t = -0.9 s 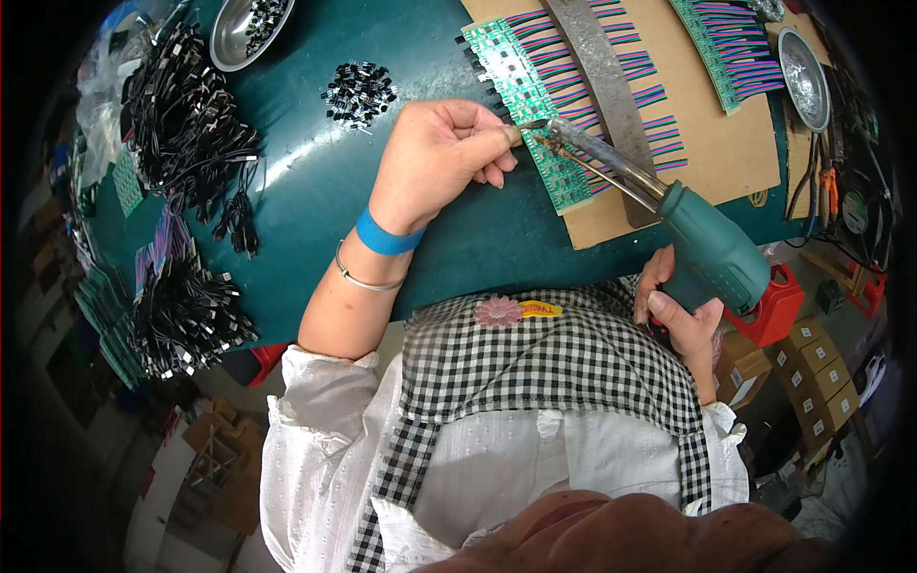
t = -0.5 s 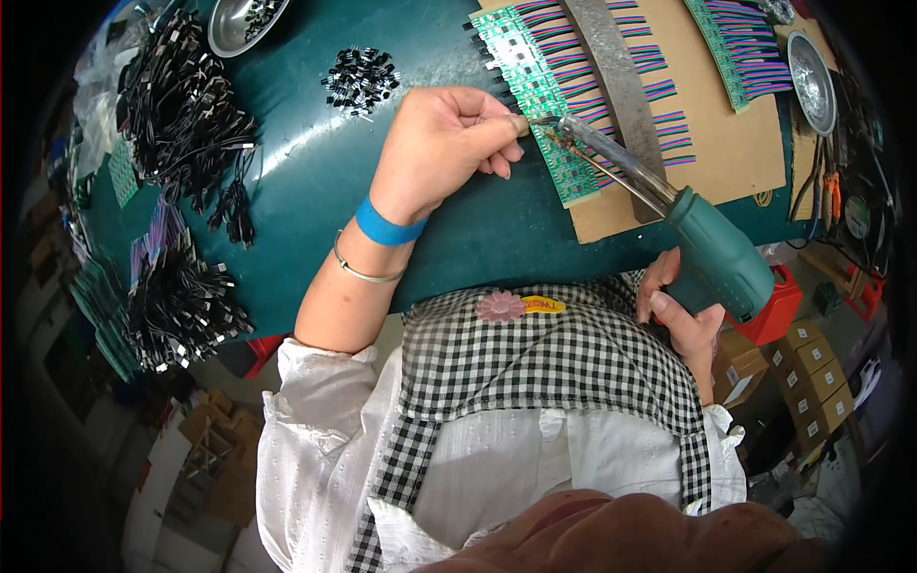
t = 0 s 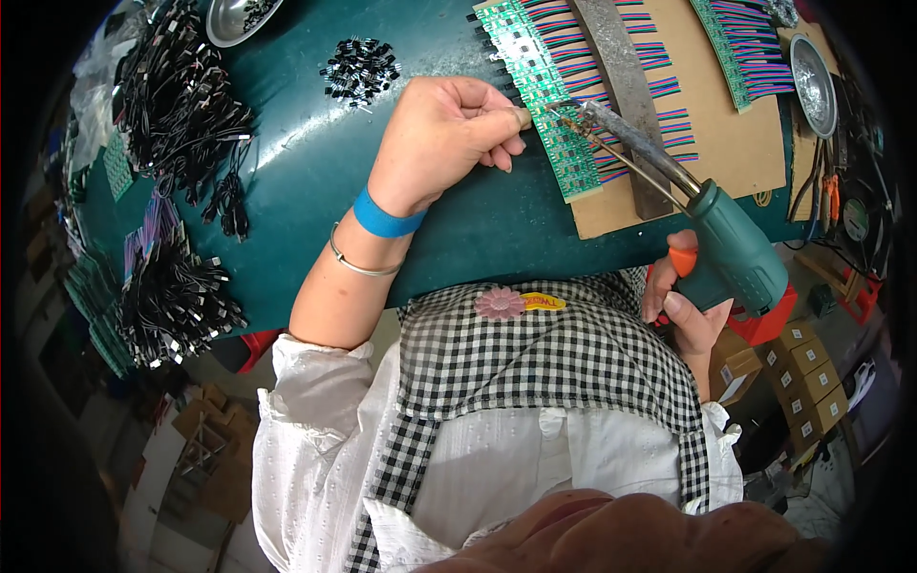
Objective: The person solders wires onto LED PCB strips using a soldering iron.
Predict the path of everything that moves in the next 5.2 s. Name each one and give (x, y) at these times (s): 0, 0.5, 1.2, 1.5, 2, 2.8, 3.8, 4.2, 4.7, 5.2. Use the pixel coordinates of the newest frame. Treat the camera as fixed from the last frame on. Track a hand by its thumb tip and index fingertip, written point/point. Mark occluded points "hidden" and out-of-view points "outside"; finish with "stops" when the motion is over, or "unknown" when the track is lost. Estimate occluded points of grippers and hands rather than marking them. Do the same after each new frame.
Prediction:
green soldering gun: (724, 232) (871, 282) (844, 240) (839, 232) (835, 246) (638, 175) (682, 208) (728, 242) (713, 246) (709, 248)
left hand: (525, 115)/(524, 123) (518, 114)/(516, 125) (354, 59)/(350, 58) (402, 69)/(392, 61) (390, 75)/(378, 76) (568, 243)/(601, 261) (555, 221)/(562, 221) (527, 128)/(529, 143) stops
right hand: (674, 294)/(678, 226) (833, 293)/(845, 230) (803, 242)/(817, 209) (790, 245)/(808, 201) (777, 253)/(803, 208) (591, 237)/(622, 201) (619, 252)/(629, 222) (663, 286)/(692, 215) (658, 297)/(670, 231) (655, 304)/(663, 238)

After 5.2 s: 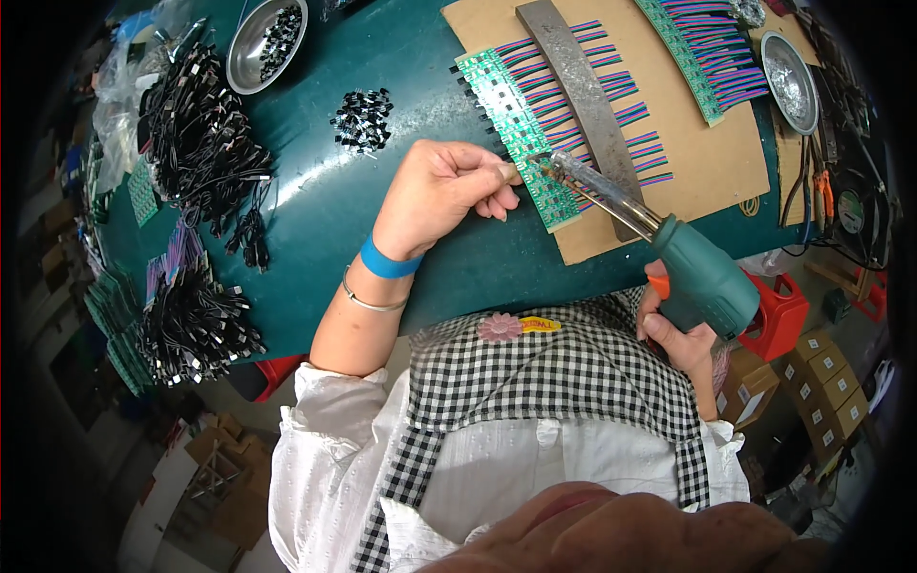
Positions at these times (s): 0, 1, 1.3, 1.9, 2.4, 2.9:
green soldering gun: (693, 262) (721, 256) (693, 253) (709, 257) stops
right hand: (644, 321)/(648, 257) (669, 314)/(673, 263) (646, 311)/(655, 269) (660, 318)/(670, 274) (660, 316)/(663, 267) (663, 314)/(664, 261)

